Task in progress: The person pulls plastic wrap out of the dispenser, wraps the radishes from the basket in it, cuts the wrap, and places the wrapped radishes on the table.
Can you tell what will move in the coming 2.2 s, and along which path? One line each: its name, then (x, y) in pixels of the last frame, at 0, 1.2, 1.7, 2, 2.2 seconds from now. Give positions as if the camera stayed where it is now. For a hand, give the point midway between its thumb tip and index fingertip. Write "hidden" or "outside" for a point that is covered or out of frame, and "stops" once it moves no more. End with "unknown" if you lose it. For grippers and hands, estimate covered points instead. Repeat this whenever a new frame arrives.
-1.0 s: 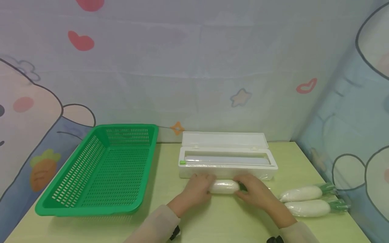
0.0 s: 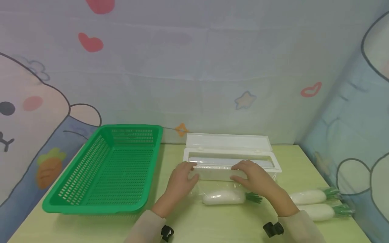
sheet of clear plastic wrap: (228, 184) (240, 183) stops
left hand: (196, 167) (189, 160) stops
right hand: (228, 170) (184, 161) (188, 162) (190, 162) (193, 162)

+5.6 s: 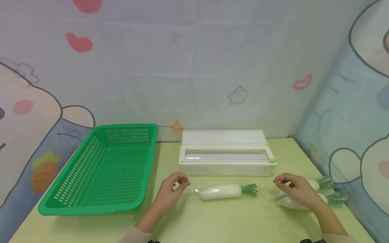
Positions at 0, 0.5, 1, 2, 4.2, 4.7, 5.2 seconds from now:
white radish with green top: (226, 191) (226, 191) (226, 191) (226, 192) (240, 212) (235, 223) (235, 211)
sheet of clear plastic wrap: (228, 189) (228, 191) (227, 192) (225, 192) (239, 212) (235, 223) (235, 211)
left hand: (188, 179) (188, 193) (188, 195) (188, 188) unknown
right hand: (268, 178) (266, 190) (258, 192) (254, 186) (247, 174) (232, 184) (255, 184)

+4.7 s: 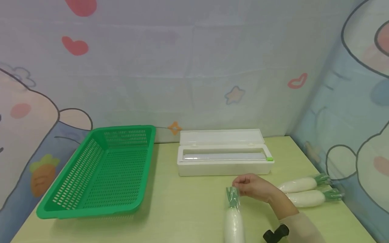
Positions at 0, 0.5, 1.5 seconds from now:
white radish with green top: (234, 221) (234, 210) hidden
sheet of clear plastic wrap: (234, 221) (234, 210) hidden
right hand: (231, 183) (253, 183) unknown

